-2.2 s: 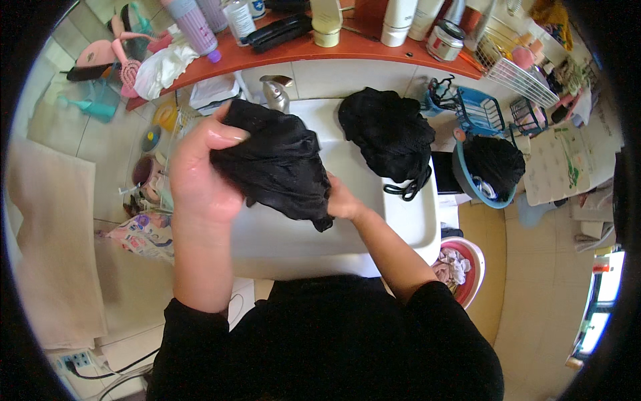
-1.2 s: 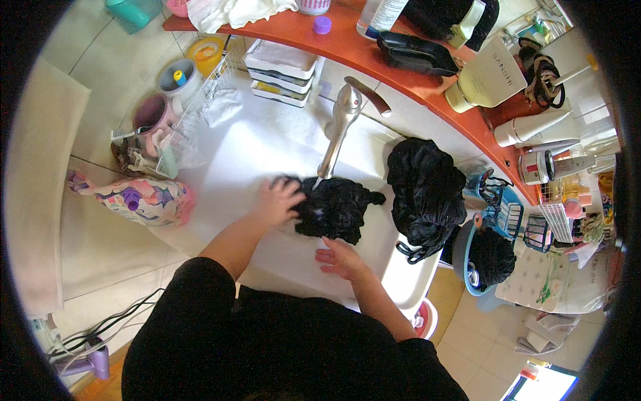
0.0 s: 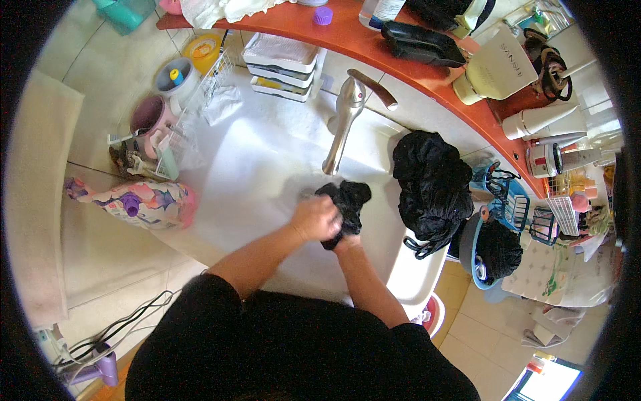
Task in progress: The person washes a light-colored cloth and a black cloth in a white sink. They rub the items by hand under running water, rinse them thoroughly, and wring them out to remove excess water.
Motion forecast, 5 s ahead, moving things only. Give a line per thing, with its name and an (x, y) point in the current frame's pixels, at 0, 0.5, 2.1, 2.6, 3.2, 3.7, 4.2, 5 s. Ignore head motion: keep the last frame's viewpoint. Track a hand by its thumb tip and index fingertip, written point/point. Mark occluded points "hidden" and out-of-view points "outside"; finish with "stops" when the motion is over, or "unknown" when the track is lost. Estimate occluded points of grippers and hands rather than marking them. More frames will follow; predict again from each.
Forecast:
small black cloth: (343, 206) (322, 195) (346, 212) (332, 193) (345, 215) (324, 205) (347, 224) (323, 200)
left hand: (337, 219)/(330, 215) (296, 202)/(291, 187) (358, 245)/(352, 239) (301, 215)/(308, 197) (371, 253)/(362, 246) (300, 219)/(310, 198) (370, 274)/(367, 257) (299, 203)/(297, 194)
right hand: (349, 204)/(337, 199) (333, 212)/(321, 225) (346, 213)/(338, 204) (362, 218)/(368, 217) (359, 216)/(347, 210) (369, 214)/(383, 212) (358, 196)/(335, 202) (367, 212)/(378, 208)

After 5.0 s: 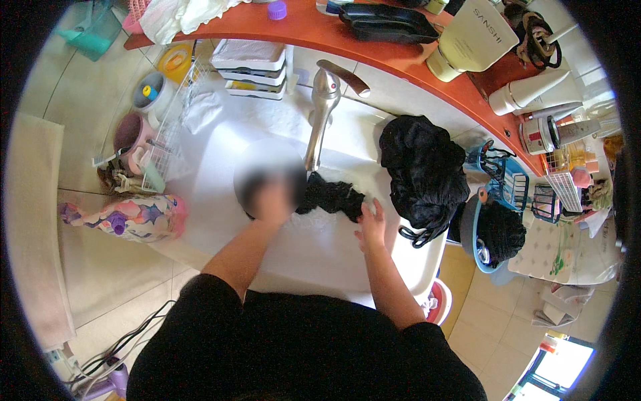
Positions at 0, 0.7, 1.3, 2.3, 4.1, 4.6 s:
small black cloth: (316, 195) (322, 214) (313, 201) (310, 202) (337, 204) (311, 189)
left hand: (292, 201)/(289, 192) (318, 196)/(313, 196) (306, 204)/(297, 182) (302, 205)/(293, 181) (324, 205)/(315, 207) (287, 201)/(283, 180)
right hand: (360, 204)/(372, 199) (334, 193)/(316, 196) (350, 194)/(345, 193) (344, 190)/(346, 185) (363, 200)/(353, 194) (355, 212)/(360, 203)

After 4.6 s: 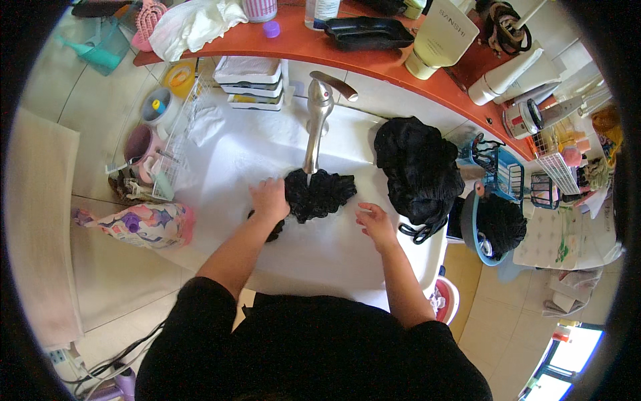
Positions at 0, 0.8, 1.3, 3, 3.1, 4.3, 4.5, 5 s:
small black cloth: (312, 195) (353, 182) (338, 197) (324, 238) (324, 237) (434, 303) stops
black garment: (419, 163) (419, 163) (419, 163) (419, 163) (419, 163) (419, 163) (415, 164) (366, 181)
left hand: (290, 207)/(285, 188) (340, 157)/(359, 157) (312, 185)/(328, 183) (337, 268)/(334, 270) (334, 268)/(332, 270) (314, 229)/(310, 229) (300, 229)/(297, 229) (287, 200)/(318, 214)
right hand: (356, 213)/(360, 205) (358, 209)/(358, 180) (354, 201)/(353, 174) (312, 214)/(307, 228) (312, 214)/(306, 228) (453, 206)/(475, 198) (432, 182)/(455, 173) (324, 226)/(346, 210)

